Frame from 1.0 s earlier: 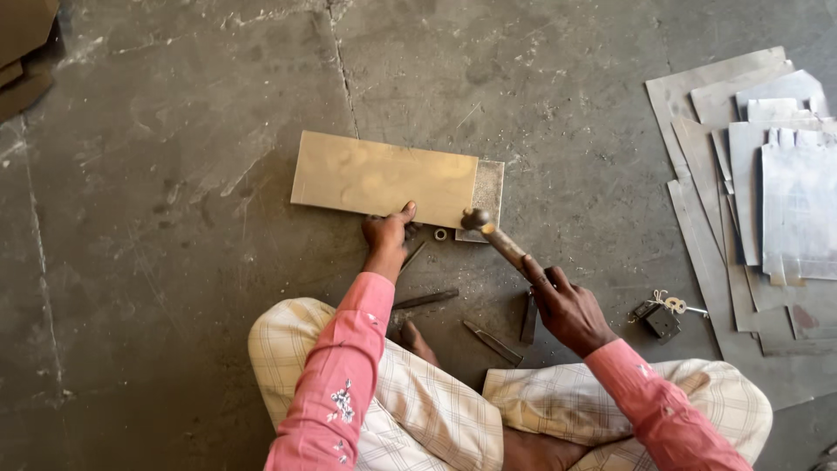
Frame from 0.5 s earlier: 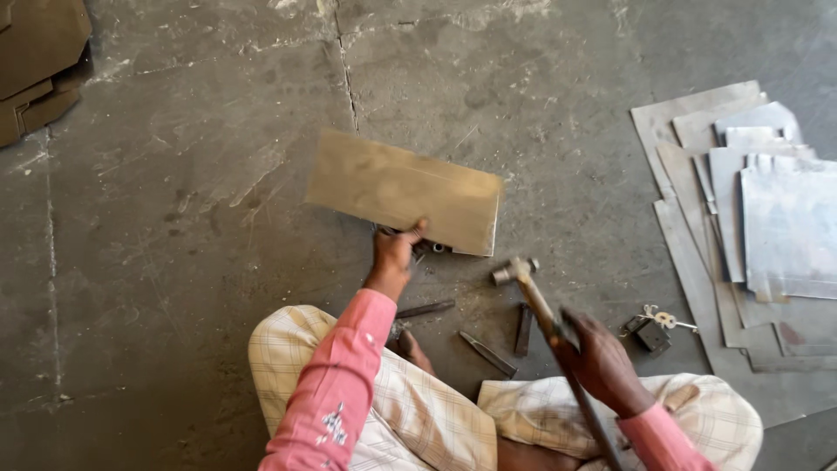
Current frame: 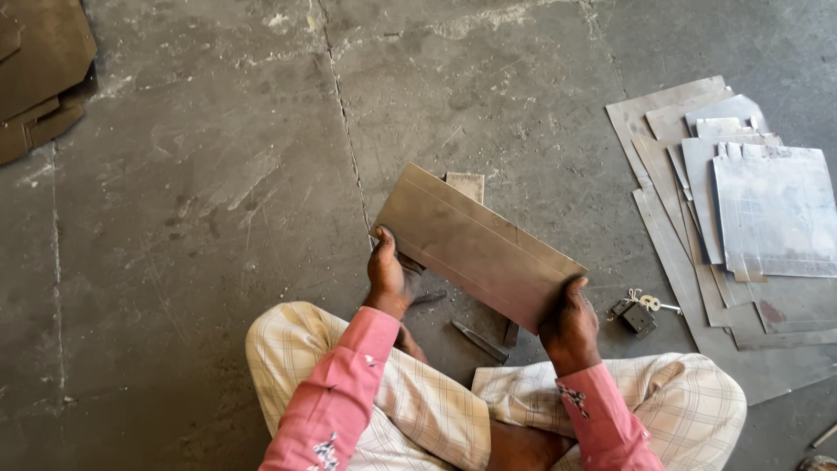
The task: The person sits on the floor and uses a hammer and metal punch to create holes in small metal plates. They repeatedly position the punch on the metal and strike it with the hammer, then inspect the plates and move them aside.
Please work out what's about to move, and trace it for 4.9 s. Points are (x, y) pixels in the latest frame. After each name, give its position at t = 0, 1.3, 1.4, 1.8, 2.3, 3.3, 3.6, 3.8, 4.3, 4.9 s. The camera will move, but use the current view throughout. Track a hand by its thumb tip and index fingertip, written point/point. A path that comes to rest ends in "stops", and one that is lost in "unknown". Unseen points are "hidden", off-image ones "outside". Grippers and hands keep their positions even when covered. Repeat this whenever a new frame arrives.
long rectangular metal plate: (476, 249) outside outside outside hidden hidden hidden hidden hidden hidden
ball-peen hammer with wooden handle: hidden (524, 344) (524, 344) (524, 344) (543, 341) (502, 262) (512, 255) (513, 233) (497, 230) (505, 255)
square notched metal plate: (777, 216) (777, 216) (777, 216) (743, 205) (443, 162) (424, 175) (421, 168) (422, 161) (420, 155) (419, 166)
left hand: (378, 231)/(402, 216) (350, 233)/(372, 235) (351, 235)/(371, 236) (412, 246)/(414, 246) (440, 219)/(434, 207) (436, 218)/(418, 215) (434, 216)/(416, 212) (431, 217)/(417, 213) (428, 214)/(418, 210) (423, 210)/(419, 205)
right hand: (584, 279)/(558, 269) (796, 306)/(782, 302) (771, 289)/(758, 286) (711, 238)/(708, 240) (525, 295)/(536, 258) (516, 290)/(519, 250) (525, 284)/(529, 244) (524, 267)/(530, 227) (509, 264)/(511, 225) (519, 284)/(521, 245)

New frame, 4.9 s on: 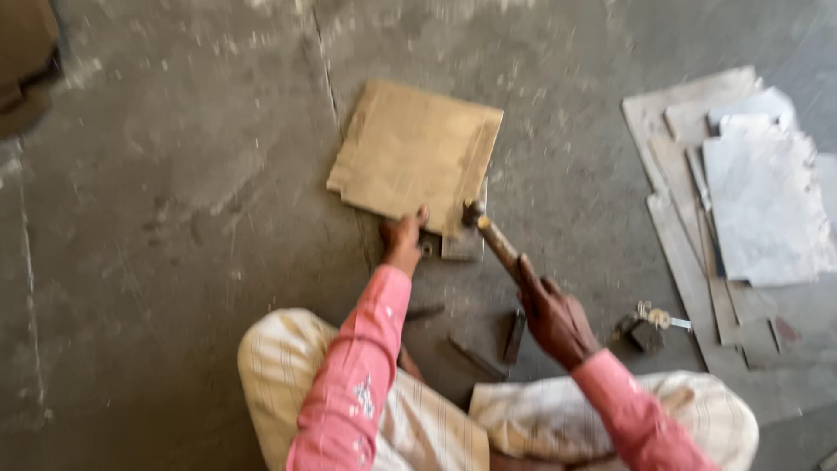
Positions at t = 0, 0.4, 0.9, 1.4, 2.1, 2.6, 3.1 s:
ball-peen hammer with wooden handle: (509, 260) (565, 267) (553, 273) (505, 252) (500, 274) (513, 388) (513, 388)
square notched metal plate: (417, 156) (444, 152) (484, 160) (499, 164) (495, 159) (481, 199) (479, 201)
dark flat metal punch: (514, 336) (514, 336) (514, 336) (514, 336) (514, 336) (520, 340) (517, 284)
left hand: (421, 204)/(418, 197) (476, 219)/(483, 220) (431, 188)/(426, 180) (448, 205)/(435, 200) (441, 199)/(428, 195) (409, 197)/(402, 184) (490, 295)/(498, 275)
right hand: (522, 293)/(526, 253) (555, 301)/(578, 259) (553, 313)/(570, 268) (511, 288)/(516, 248) (514, 311)/(516, 268) (521, 341)/(540, 326) (520, 287)/(530, 273)

